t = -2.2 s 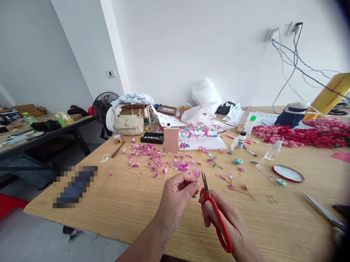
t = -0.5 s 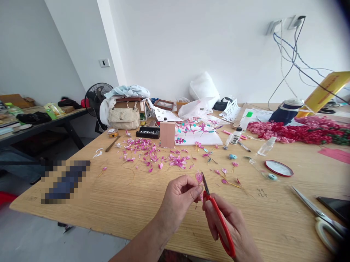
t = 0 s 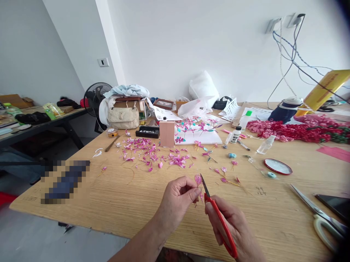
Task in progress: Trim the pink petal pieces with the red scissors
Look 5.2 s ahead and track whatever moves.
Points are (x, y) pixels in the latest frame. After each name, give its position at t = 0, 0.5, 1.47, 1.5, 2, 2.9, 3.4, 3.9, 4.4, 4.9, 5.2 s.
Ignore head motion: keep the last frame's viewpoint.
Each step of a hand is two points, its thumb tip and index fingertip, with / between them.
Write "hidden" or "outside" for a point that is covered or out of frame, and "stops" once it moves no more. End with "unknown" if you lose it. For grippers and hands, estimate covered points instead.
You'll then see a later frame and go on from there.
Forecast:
red scissors: (217, 214) (221, 220) (228, 227) (228, 227) (231, 230) (233, 233) (241, 233) (240, 232) (241, 234) (237, 206) (224, 195)
pink petal on a wire stem: (198, 179) (199, 183) (199, 192) (199, 192) (203, 195) (200, 198) (202, 201) (205, 202) (204, 204) (203, 200) (205, 199)
left hand: (201, 189)/(199, 196) (201, 192)/(197, 198) (198, 200)/(197, 206) (197, 200)/(197, 206) (198, 204)/(198, 211) (194, 202)/(195, 205) (195, 203)/(196, 207) (197, 204)/(197, 208) (196, 202)/(195, 205) (196, 197)/(195, 199) (199, 197)/(199, 200)
right hand: (203, 201)/(209, 219) (208, 206)/(216, 230) (209, 211)/(223, 233) (210, 212)/(223, 234) (213, 215)/(220, 238) (214, 219)/(233, 242) (220, 221)/(227, 241) (221, 221)/(227, 240) (218, 221)/(238, 241) (220, 208)/(228, 216) (204, 194)/(212, 200)

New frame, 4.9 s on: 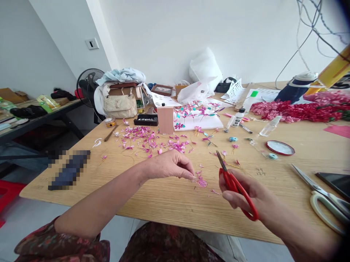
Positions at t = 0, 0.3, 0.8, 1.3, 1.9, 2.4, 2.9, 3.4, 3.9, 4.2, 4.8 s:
red scissors: (235, 186) (223, 177) (223, 165) (233, 157) (229, 159) (226, 159) (224, 161) (223, 160) (222, 161) (223, 161) (225, 162)
pink petal on a wire stem: (202, 182) (204, 181) (207, 173) (209, 162) (208, 166) (207, 168) (204, 170) stops
left hand: (194, 180)/(193, 182) (197, 180)/(197, 183) (190, 173)/(191, 175) (196, 171)/(192, 175) (209, 172)/(207, 172) (207, 176)/(208, 175) (207, 175)/(205, 177) (208, 175)/(205, 177) (210, 176)/(204, 177) (206, 170)/(201, 176) (203, 163)/(203, 174)
right hand: (218, 189)/(226, 195) (202, 177)/(211, 182) (205, 171)/(215, 170) (212, 158)/(215, 160) (210, 161)/(216, 158) (209, 164)/(215, 160) (205, 167)/(212, 161) (205, 166)/(213, 162) (208, 166)/(213, 164) (205, 166)/(212, 163) (207, 166)/(215, 165)

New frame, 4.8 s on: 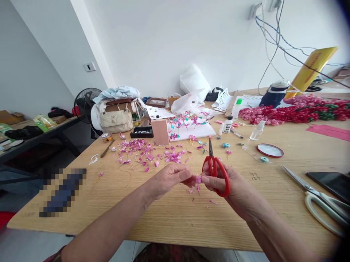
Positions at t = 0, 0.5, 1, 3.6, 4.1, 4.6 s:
red scissors: (215, 170) (225, 166) (231, 159) hidden (281, 196) (279, 196)
pink petal on a wire stem: (197, 179) (205, 176) (215, 170) (209, 143) (202, 142) (202, 142)
left hand: (195, 173)/(197, 184) (209, 180)/(208, 181) (214, 166)/(214, 173) (218, 140)/(212, 139) (232, 156)/(226, 157) (226, 151)/(226, 155)
right hand: (199, 176)/(207, 174) (210, 169)/(215, 167) (222, 160)/(222, 162) unknown

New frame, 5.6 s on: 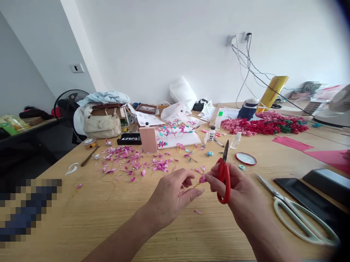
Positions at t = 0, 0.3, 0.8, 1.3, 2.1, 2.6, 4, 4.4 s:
red scissors: (224, 175) (197, 175) (187, 172) (187, 173) (182, 173) (183, 172) (195, 217) (196, 217)
pink petal on a wire stem: (202, 179) (184, 180) (176, 179) (173, 182) (173, 184) (172, 185) (176, 183) (179, 186)
left hand: (202, 189)/(197, 184) (184, 183)/(182, 184) (175, 183)/(172, 183) (176, 187)/(173, 189) (174, 186)/(171, 194) (174, 193)/(173, 192) (177, 191)/(177, 190) (180, 193)/(179, 191)
right hand: (204, 173)/(211, 174) (180, 176)/(189, 176) (171, 177)/(179, 175) (169, 177)/(179, 175) (168, 183)/(177, 179) (170, 176)/(178, 175) (184, 204)/(186, 222) (187, 205)/(182, 219)

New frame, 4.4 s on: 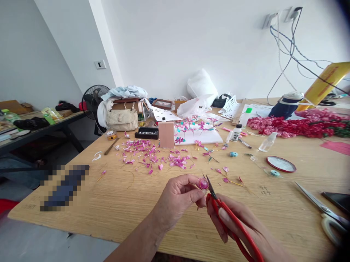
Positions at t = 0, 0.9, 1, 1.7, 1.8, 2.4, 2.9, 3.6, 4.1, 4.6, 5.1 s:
red scissors: (228, 221) (233, 225) (234, 226) (240, 233) (241, 234) (243, 234) (244, 237) (244, 237) (243, 235) (243, 233) (247, 238)
pink petal on a wire stem: (203, 184) (203, 190) (203, 192) (206, 198) (206, 198) (205, 200) (202, 202) (207, 206) (205, 202) stops
left hand: (207, 192)/(206, 190) (207, 200)/(206, 197) (207, 201)/(206, 197) (209, 209)/(209, 205) (209, 209)/(209, 205) (205, 208)/(206, 206) (202, 206)/(202, 206) (205, 209)/(208, 210) (203, 201)/(198, 197) (198, 189)/(193, 190) (204, 188)/(197, 190)
right hand: (218, 207)/(208, 219) (211, 213)/(227, 234) (211, 214)/(228, 235) (218, 218)/(227, 238) (219, 218)/(228, 239) (215, 222)/(240, 240) (221, 228)/(234, 244) (219, 227)/(235, 245) (220, 222)/(239, 243) (221, 223)/(240, 242) (225, 227)/(233, 244)

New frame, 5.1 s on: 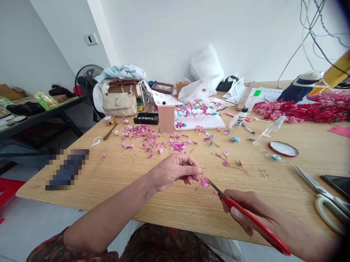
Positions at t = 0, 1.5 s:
left hand: (205, 171)/(198, 172) (213, 167)/(203, 175)
right hand: (223, 206)/(229, 220) (223, 209)/(245, 223)

